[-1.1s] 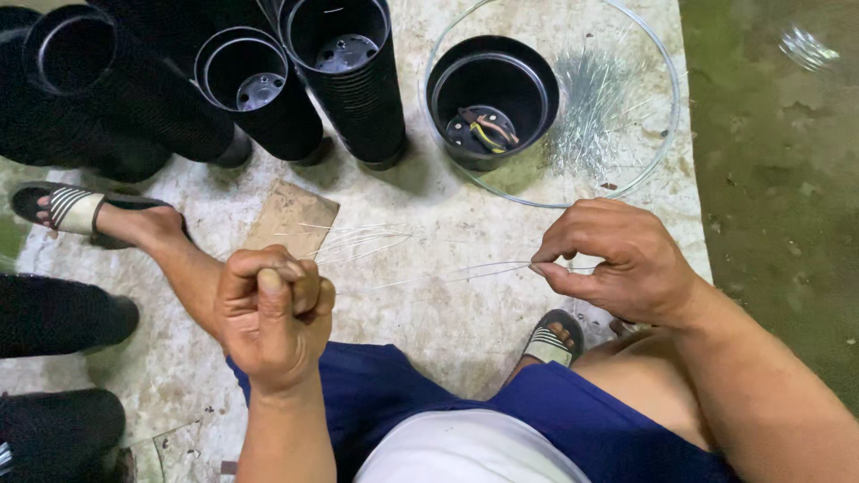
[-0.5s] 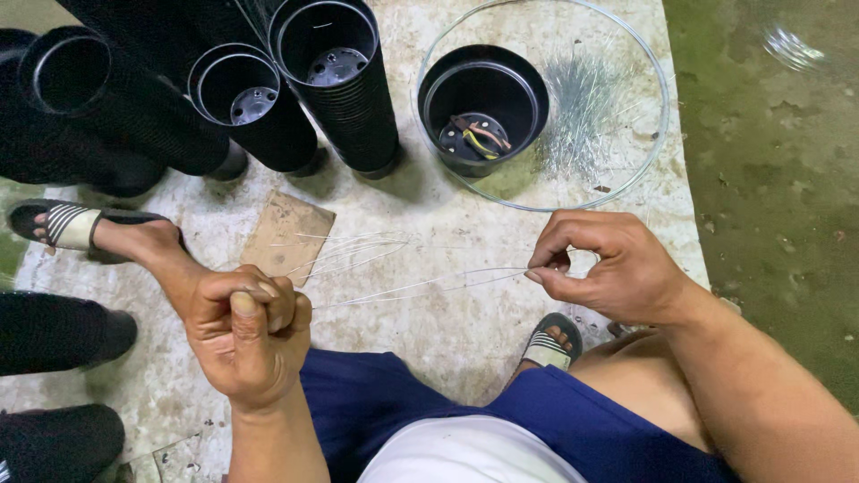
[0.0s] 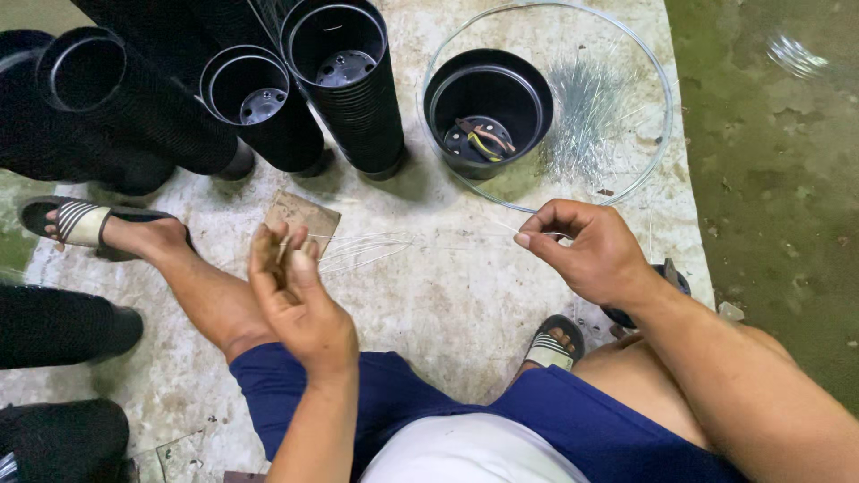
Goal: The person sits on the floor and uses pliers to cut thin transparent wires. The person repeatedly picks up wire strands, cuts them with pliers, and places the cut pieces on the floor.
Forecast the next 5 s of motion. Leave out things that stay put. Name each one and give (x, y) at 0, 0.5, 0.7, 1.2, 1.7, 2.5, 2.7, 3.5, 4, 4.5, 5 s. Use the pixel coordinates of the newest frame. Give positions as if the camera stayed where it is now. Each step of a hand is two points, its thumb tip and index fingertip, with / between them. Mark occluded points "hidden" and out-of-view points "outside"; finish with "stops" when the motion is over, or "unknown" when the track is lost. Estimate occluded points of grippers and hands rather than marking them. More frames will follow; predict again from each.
long thin silver wire strands: (490, 224) (460, 234) (482, 255) (477, 252) (475, 257) (461, 258) (454, 263) (465, 267) (455, 265) (457, 268) (466, 283)
left hand: (304, 261)/(289, 238) (482, 261)/(477, 243) (484, 261)/(488, 254) (474, 256)/(478, 251) (476, 262)/(479, 258) (470, 275)/(474, 294) (461, 281)/(460, 295) (472, 288)/(468, 310) (470, 294)/(465, 295) (467, 298)/(463, 306) (469, 305)/(471, 322)
right hand: (523, 240)/(524, 240) (496, 257)/(498, 256) (496, 264)/(496, 264) (499, 259)/(494, 260) (496, 266)/(493, 267) (488, 290)/(492, 286) (486, 299)/(480, 279) (493, 308)/(488, 297) (489, 290)/(486, 294) (483, 298)/(481, 296) (492, 322)/(482, 308)

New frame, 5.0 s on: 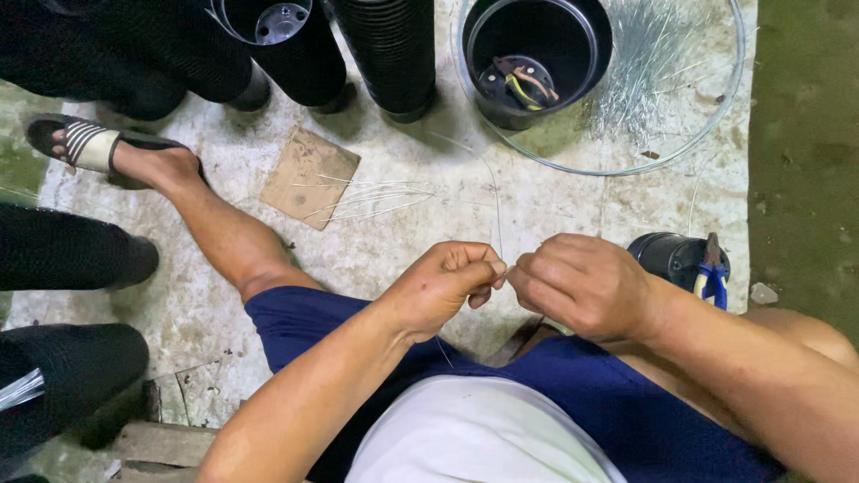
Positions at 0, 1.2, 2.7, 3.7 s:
long thin silver wire strands: (499, 246) (535, 231) (523, 214) (583, 169)
left hand: (499, 269)/(499, 287) (520, 243)/(521, 261) (540, 191)/(547, 182) (425, 194)/(425, 167)
right hand: (524, 290)/(516, 275) (556, 216)/(552, 227) (559, 180)/(553, 190) (597, 161)/(590, 145)

